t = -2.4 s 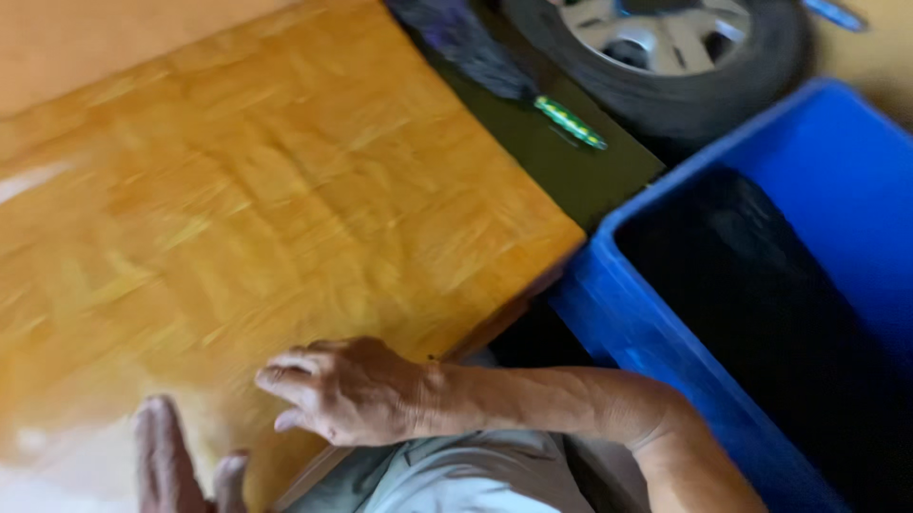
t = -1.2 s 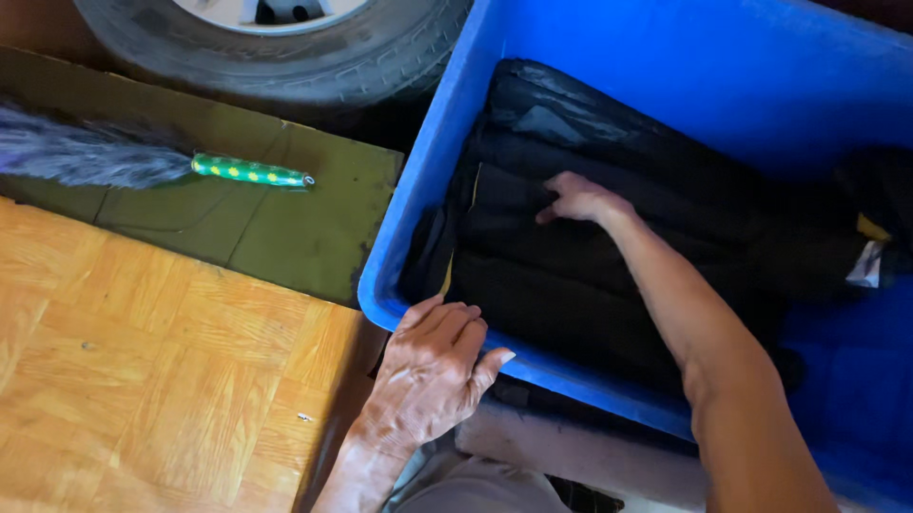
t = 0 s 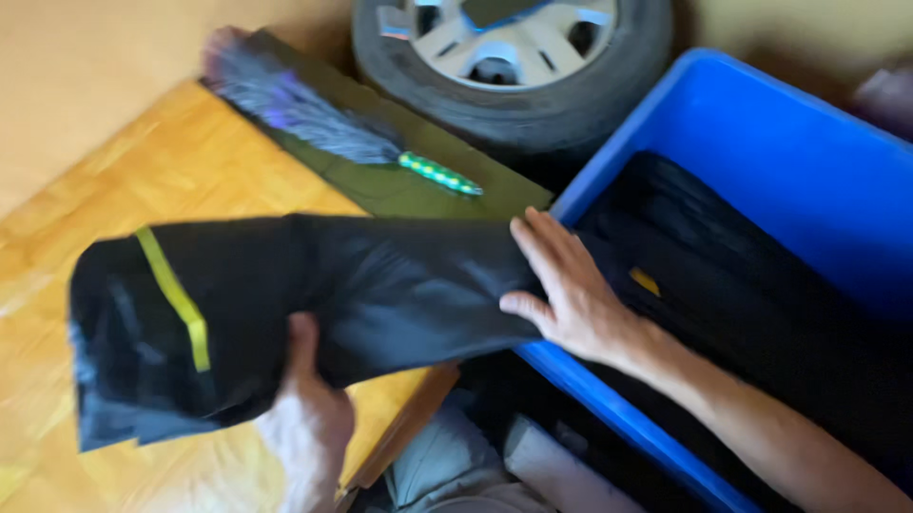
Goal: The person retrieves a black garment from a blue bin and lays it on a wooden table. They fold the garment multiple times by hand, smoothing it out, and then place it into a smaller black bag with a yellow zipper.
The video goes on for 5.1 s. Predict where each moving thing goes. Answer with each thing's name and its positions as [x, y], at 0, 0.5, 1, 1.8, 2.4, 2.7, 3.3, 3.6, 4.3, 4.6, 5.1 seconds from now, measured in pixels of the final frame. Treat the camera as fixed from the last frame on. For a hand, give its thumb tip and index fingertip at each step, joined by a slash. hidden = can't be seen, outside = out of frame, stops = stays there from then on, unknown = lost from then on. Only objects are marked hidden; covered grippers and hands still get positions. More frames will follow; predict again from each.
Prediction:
black garment with yellow stripe: [335, 302] [161, 503] outside outside outside outside outside outside [94, 431] [88, 446] [88, 446]
feather duster with green dotted handle: [328, 125] [328, 125] [328, 125] [28, 305] [327, 254] [239, 291] [285, 258] [376, 175] [378, 167] [298, 200] [43, 496]
left hand: [324, 382]/[301, 316] outside outside outside outside outside outside outside outside outside outside
right hand: [505, 303]/[515, 227] [399, 445]/[295, 392] [203, 380]/[165, 344] [197, 389]/[106, 362] [382, 340]/[368, 289] [328, 383]/[291, 332] [360, 342]/[332, 295] [431, 263]/[434, 222] [434, 271]/[426, 221] [367, 308]/[343, 258] [188, 506]/[124, 491]

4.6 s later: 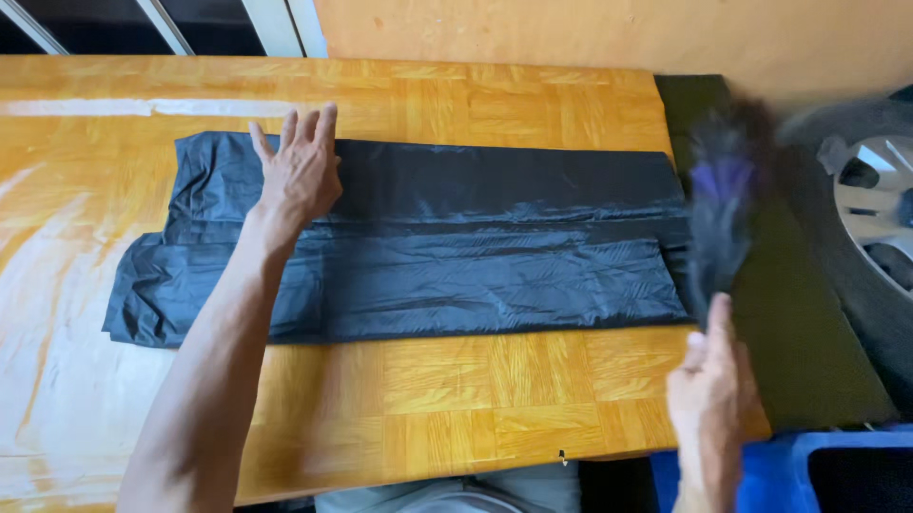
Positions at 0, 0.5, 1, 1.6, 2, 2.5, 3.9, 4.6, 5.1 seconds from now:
feather duster with green dotted handle: [719, 228] [380, 249] [584, 211] [408, 237] [751, 259] [731, 106] hidden [757, 244] [757, 244]
left hand: [328, 167]/[332, 118] [316, 270]/[271, 233] [316, 263]/[260, 229] [320, 256]/[270, 220] [363, 278]/[340, 235] [326, 306]/[340, 300] [346, 287]/[339, 243] [364, 272]/[359, 231] [364, 267]/[356, 234]
right hand: [699, 346]/[724, 299] [463, 349]/[437, 299] [586, 331]/[590, 271] [481, 353]/[461, 299] [748, 359]/[775, 326] [727, 221]/[724, 256] unknown

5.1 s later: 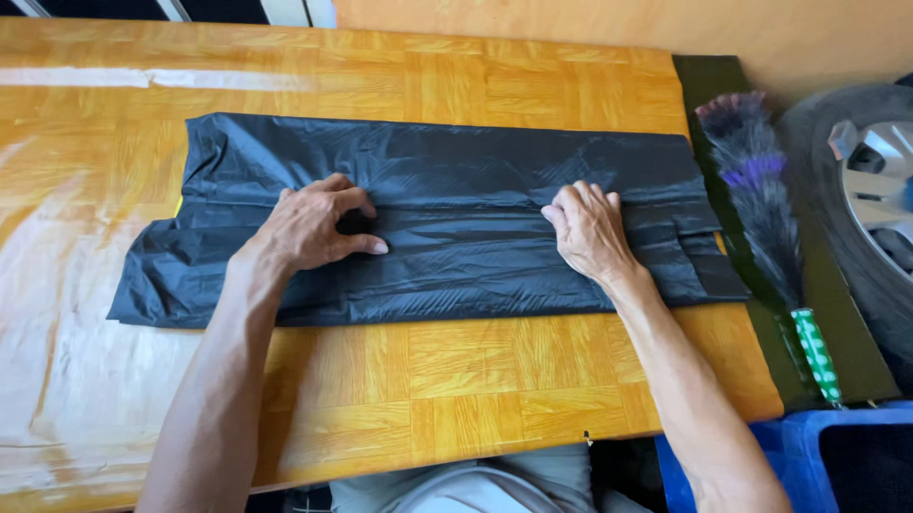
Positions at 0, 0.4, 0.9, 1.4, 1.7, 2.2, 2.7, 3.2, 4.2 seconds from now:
feather duster with green dotted handle: [767, 228] [767, 228] [772, 192] [773, 217] stops
left hand: [382, 251]/[373, 218] [384, 249]/[374, 216] [380, 250]/[369, 220] [365, 218]/[353, 193] [290, 180]/[257, 150] [397, 242]/[382, 188] [337, 209]/[315, 167] [336, 208]/[307, 163] [236, 109]/[222, 107]
right hand: [543, 211]/[559, 210] [568, 203]/[587, 198] [765, 233]/[796, 200] [402, 231]/[405, 189] [413, 221]/[415, 183] [413, 221]/[420, 184] [400, 244]/[420, 188] [355, 177]/[395, 131] [351, 189]/[389, 132]

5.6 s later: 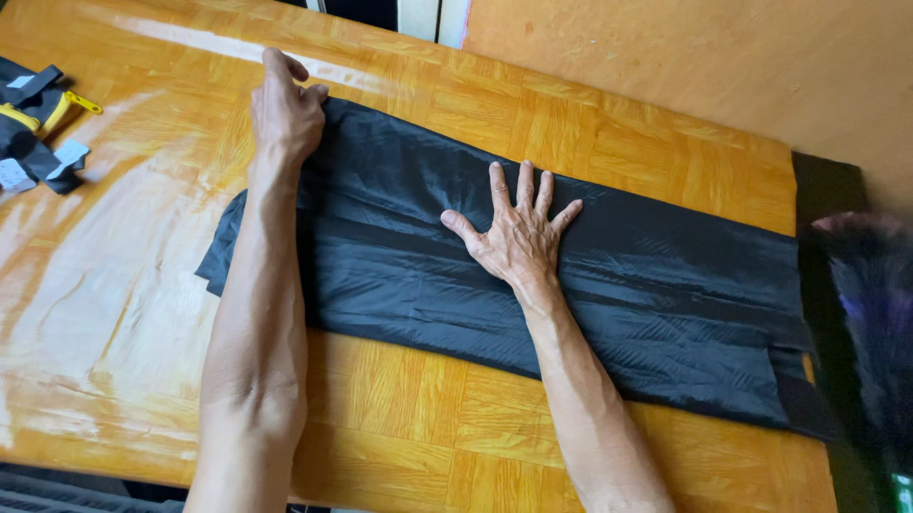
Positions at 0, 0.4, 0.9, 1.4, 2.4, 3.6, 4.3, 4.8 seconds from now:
black garment with yellow stripe: [506, 265] [502, 265] [503, 266] [503, 265] [517, 267] [509, 313] stops
left hand: [316, 92]/[297, 80] [327, 98]/[283, 81] [313, 86]/[286, 77] [322, 95]/[288, 86] [479, 186]/[471, 153] [480, 248]/[474, 190] stops
right hand: [445, 216]/[495, 166] [445, 215]/[494, 166] [447, 216]/[494, 166] [446, 217]/[494, 166] [457, 219]/[497, 169] [521, 242]/[554, 208] [577, 223]/[633, 183] [576, 252]/[618, 214]

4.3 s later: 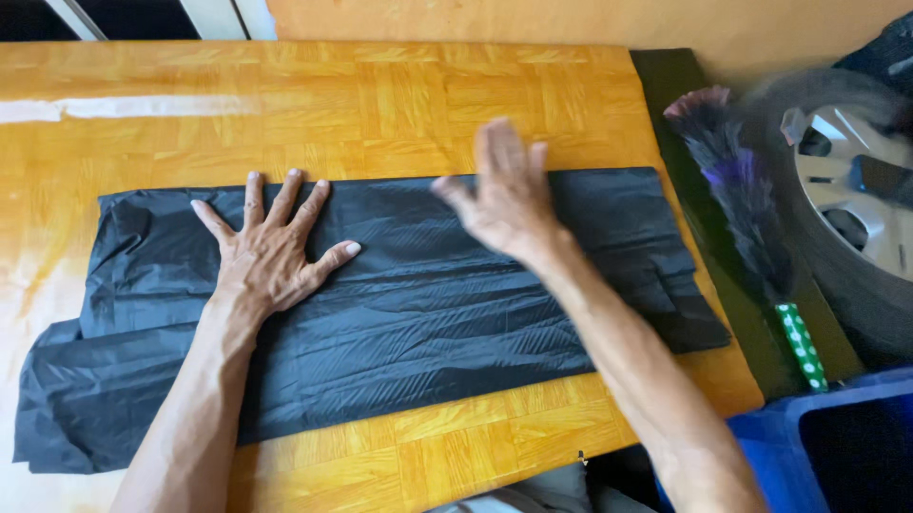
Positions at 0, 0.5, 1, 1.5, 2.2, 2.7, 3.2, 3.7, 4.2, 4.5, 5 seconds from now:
left hand: [356, 243]/[329, 183] [360, 244]/[329, 182] [355, 245]/[325, 185] [267, 210]/[208, 181] [338, 272]/[336, 246] [342, 271]/[340, 246] [374, 324]/[337, 248] [364, 329]/[330, 245] [360, 329]/[328, 243] [354, 328]/[327, 239] [363, 333]/[330, 242]
right hand: [441, 185]/[485, 128] [456, 212]/[488, 161] [532, 172]/[582, 139] [338, 258]/[367, 192] [374, 273]/[378, 244] [401, 296]/[414, 288] [384, 325]/[394, 277] [577, 314]/[603, 252] [440, 500]/[444, 367] [592, 385]/[648, 324] [376, 319]/[399, 227]

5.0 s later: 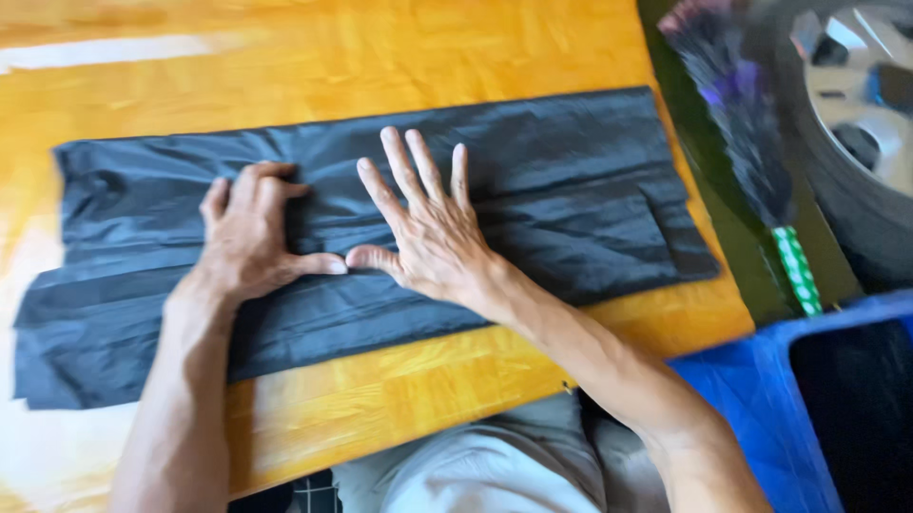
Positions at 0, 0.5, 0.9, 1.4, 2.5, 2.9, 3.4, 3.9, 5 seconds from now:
black garment with yellow stripe: [371, 235] [371, 235] [371, 235] [371, 235] [385, 234] stops
left hand: [343, 276]/[305, 186] [403, 254]/[360, 182] [329, 308]/[267, 231] outside [44, 305]/[16, 302] [56, 291]/[27, 285] [8, 332]/outside [20, 389]/outside [295, 251]/[228, 201]
right hand: [353, 260]/[370, 163] [359, 229]/[349, 156] [343, 231]/[350, 154] [336, 232]/[349, 155] [334, 230]/[350, 156] [328, 245]/[347, 157] stops

